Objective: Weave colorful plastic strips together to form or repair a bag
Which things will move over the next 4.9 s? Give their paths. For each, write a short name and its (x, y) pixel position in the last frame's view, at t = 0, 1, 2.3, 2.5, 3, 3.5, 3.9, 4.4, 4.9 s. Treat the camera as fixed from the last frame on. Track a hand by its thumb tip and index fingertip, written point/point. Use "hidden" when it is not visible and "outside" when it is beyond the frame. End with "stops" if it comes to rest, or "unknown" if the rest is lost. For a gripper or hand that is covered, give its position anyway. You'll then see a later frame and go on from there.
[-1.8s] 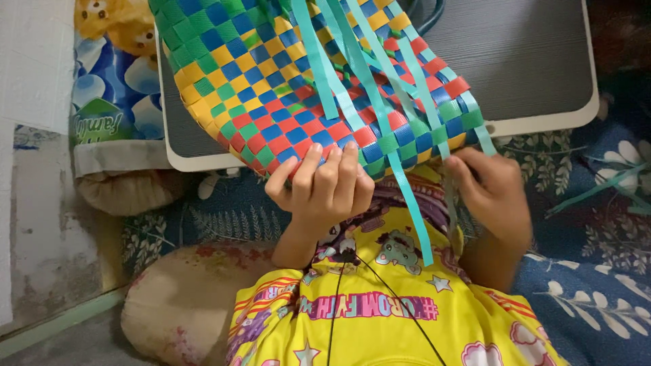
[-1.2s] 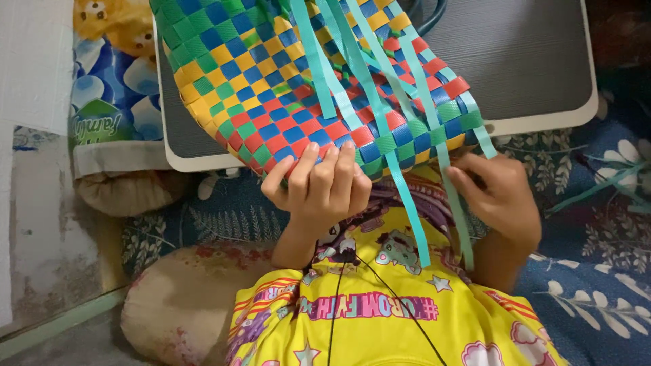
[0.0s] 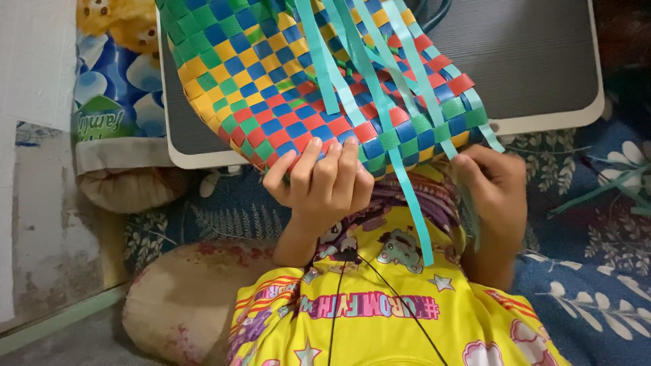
right hand: (455, 159)/(452, 186) (454, 167)/(462, 182) (451, 172)/(465, 191) (450, 181)/(457, 189) (440, 160)/(447, 181) (448, 175)/(450, 183) (450, 177)/(469, 190) (497, 156)/(486, 150) (492, 140)/(490, 156)

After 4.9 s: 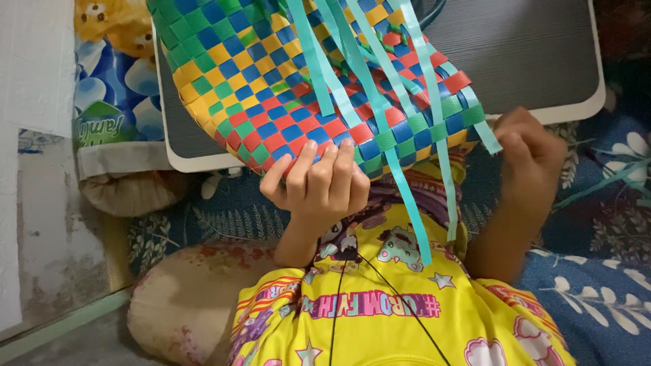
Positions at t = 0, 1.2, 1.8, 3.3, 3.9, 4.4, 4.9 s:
pale teal plastic strip: (441, 146) (441, 146) (441, 146) (440, 144) (445, 142) (443, 140) (442, 132)
left hand: (348, 167)/(348, 143) (348, 170)/(350, 141) (354, 169)/(350, 145) (347, 173)/(348, 143) (354, 167)/(349, 142) (354, 168)/(351, 142) (360, 176)/(350, 144)
right hand: (492, 134)/(489, 151) (476, 133)/(493, 135) (473, 138)/(475, 129) (444, 185)/(454, 190) (460, 152)/(463, 174) (452, 148)/(460, 169) (452, 143)/(456, 176)

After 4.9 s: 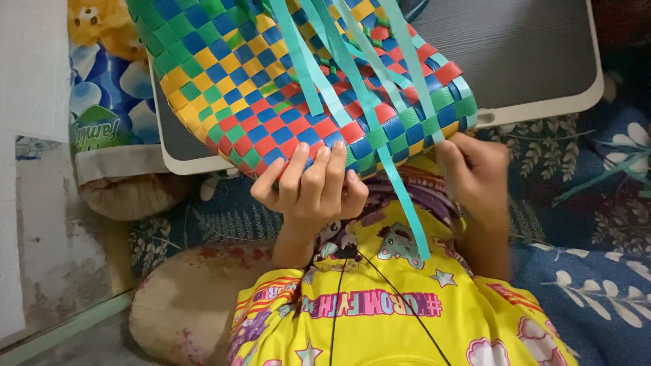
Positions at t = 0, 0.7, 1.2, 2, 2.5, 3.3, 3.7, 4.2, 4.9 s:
pale teal plastic strip: (434, 130) (432, 130) (430, 130) (433, 130) (430, 127) (424, 116) (424, 115) (421, 106) (417, 92)
right hand: (445, 141)/(450, 174) (442, 158)/(453, 179) (454, 172)/(452, 182) (446, 173)/(453, 186) (438, 156)/(443, 180) (441, 155)/(455, 153) (443, 146)/(461, 152) (437, 136)/(455, 144) (428, 133)/(466, 147)

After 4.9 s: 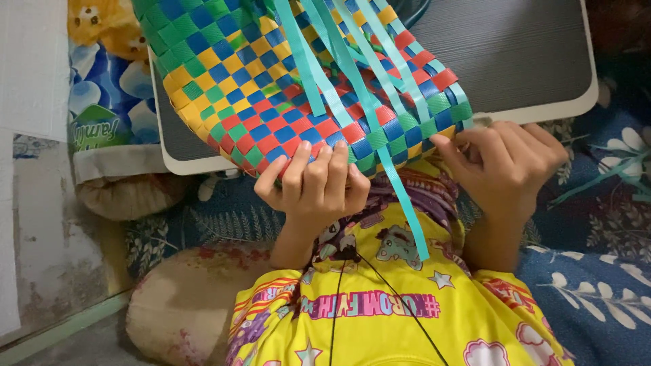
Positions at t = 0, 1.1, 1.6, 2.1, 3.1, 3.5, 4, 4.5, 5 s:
long teal plastic strip: (602, 179) (602, 179) (602, 179) (559, 148) (511, 113) (425, 178) (438, 214) (412, 230) (437, 219)
left hand: (345, 171)/(342, 145) (349, 168)/(339, 145) (351, 169)/(340, 144) (353, 168)/(339, 144) (345, 169)/(341, 142) (345, 169)/(349, 146) (349, 166)/(356, 136) (353, 166)/(353, 136) (357, 164)/(346, 145)
right hand: (427, 135)/(464, 149) (619, 114)/(596, 138) unknown

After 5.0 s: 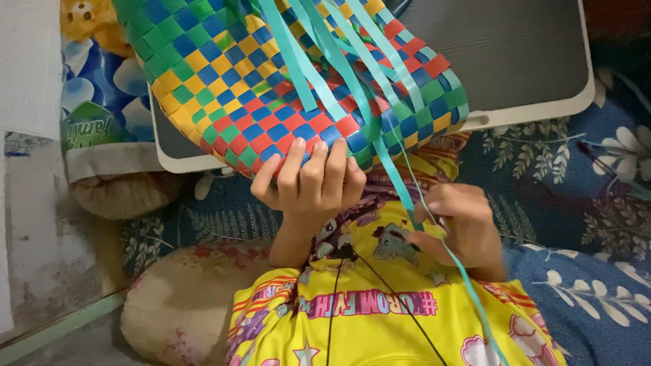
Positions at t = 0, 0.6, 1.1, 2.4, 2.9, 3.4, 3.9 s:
long teal plastic strip: (432, 219) (457, 199) (437, 203) (465, 170) (432, 154) (443, 168) (456, 174)
right hand: (410, 242)/(422, 219) (483, 273)/(469, 254) (462, 258)/(465, 261) (420, 82)/(412, 45) (405, 37)/(400, 10) (417, 47)/(413, 25) (425, 71)/(419, 41)

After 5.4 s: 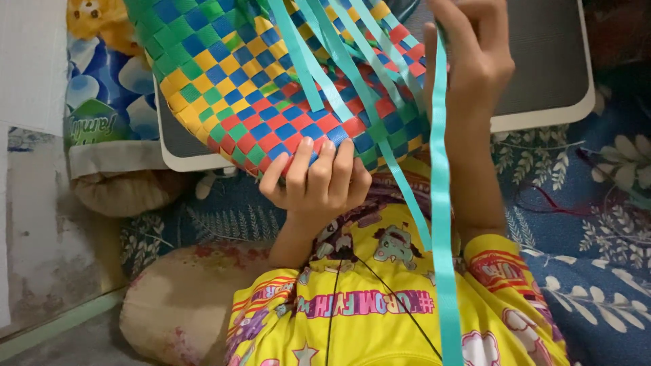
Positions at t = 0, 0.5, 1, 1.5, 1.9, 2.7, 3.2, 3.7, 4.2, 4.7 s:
long teal plastic strip: (440, 183) (450, 198) (465, 174) (486, 213) (467, 213) (482, 133) (583, 125) (589, 131) (611, 246) (591, 235)
left hand: (351, 166)/(346, 145) (350, 165)/(346, 144) (353, 167)/(342, 150) (353, 167)/(357, 135) (362, 153)/(348, 142) (357, 148)/(353, 132) (363, 151)/(353, 132) (364, 152)/(353, 134) (365, 148)/(354, 133) (362, 144)/(355, 134)
right hand: (430, 17)/outside (470, 78)/(444, 52) (542, 196)/(520, 180) (567, 259)/(539, 236) (435, 196)/(446, 178) (367, 153)/(392, 90) (370, 128)/(390, 81) (371, 123)/(391, 76) (366, 133)/(379, 93) (368, 135)/(380, 116)

